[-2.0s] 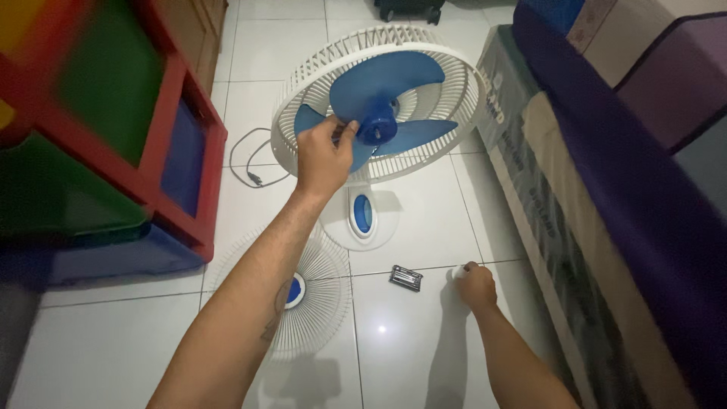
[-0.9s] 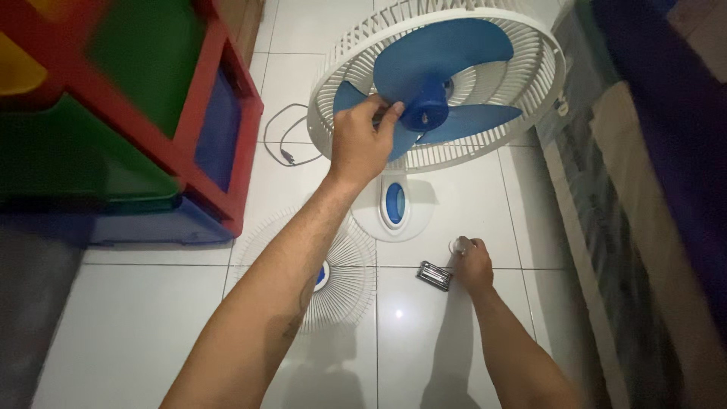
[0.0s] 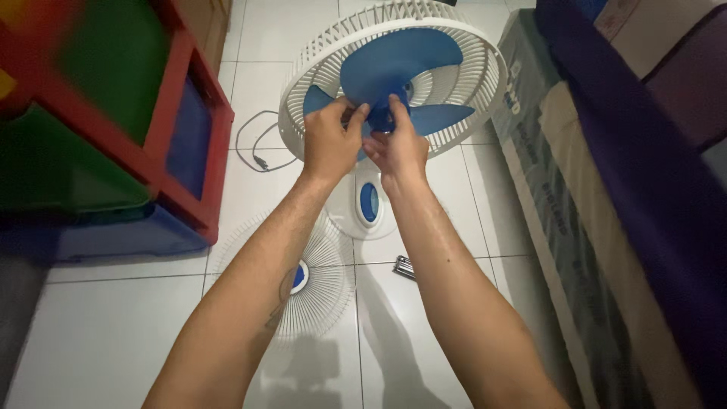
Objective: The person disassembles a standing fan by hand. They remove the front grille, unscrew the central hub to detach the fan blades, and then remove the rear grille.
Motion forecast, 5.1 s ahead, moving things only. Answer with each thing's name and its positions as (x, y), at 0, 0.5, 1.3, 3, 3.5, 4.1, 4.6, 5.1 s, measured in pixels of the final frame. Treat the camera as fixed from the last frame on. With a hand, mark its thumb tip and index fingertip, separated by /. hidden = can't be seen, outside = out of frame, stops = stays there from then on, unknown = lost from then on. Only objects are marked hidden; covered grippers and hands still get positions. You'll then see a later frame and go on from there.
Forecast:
blue three-blade fan propeller: (385, 107) (400, 110) (413, 142) (467, 303) (466, 303) (437, 322) stops
left hand: (365, 108)/(361, 113) (370, 57)/(344, 57) (344, 46)/(356, 22) unknown
right hand: (395, 98)/(384, 125) (395, 101)/(383, 127) (395, 116)/(381, 140) (450, 303)/(469, 282) (451, 306)/(468, 282) (414, 173)/(408, 171) (406, 95)/(371, 118) (398, 86)/(370, 105)

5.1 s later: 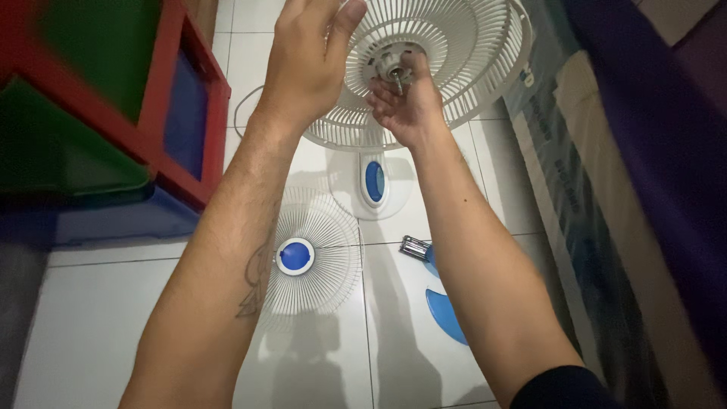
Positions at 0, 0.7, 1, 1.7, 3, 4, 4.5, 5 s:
left hand: (356, 3)/outside (357, 6)/(360, 15) (358, 5)/(359, 14) (359, 5)/outside (358, 5)/outside (357, 6)/(360, 0) stops
right hand: (409, 55)/(379, 76) (383, 69)/(397, 80) (377, 83)/(411, 59) (386, 71)/(409, 73) (415, 60)/(393, 73) (398, 61)/(392, 73) (405, 59)/(414, 66) (400, 57)/(409, 64)

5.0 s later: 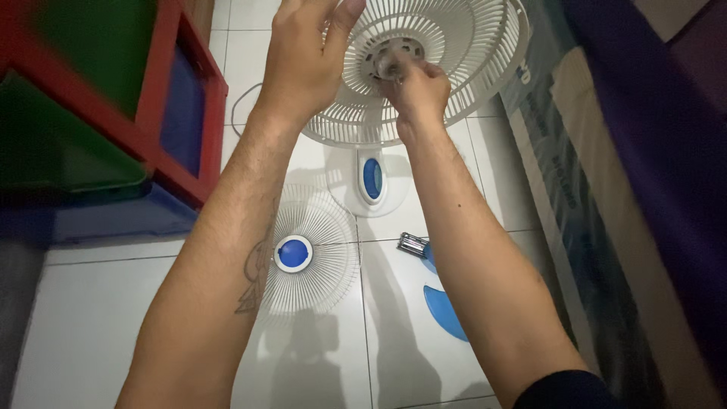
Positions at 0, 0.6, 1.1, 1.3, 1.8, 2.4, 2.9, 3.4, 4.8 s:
white ribbed grille lock nut: (391, 65) (393, 64) (393, 62) (396, 62) (395, 64) (394, 64) (399, 62) (402, 60) (407, 77)
right hand: (401, 53)/(410, 61) (396, 53)/(391, 60) (396, 52)/(395, 55) (389, 58)/(388, 63) (399, 55)/(407, 60) (397, 52)/(398, 59) (383, 62)/(417, 56) (396, 48)/(410, 45) (397, 77)/(422, 77)

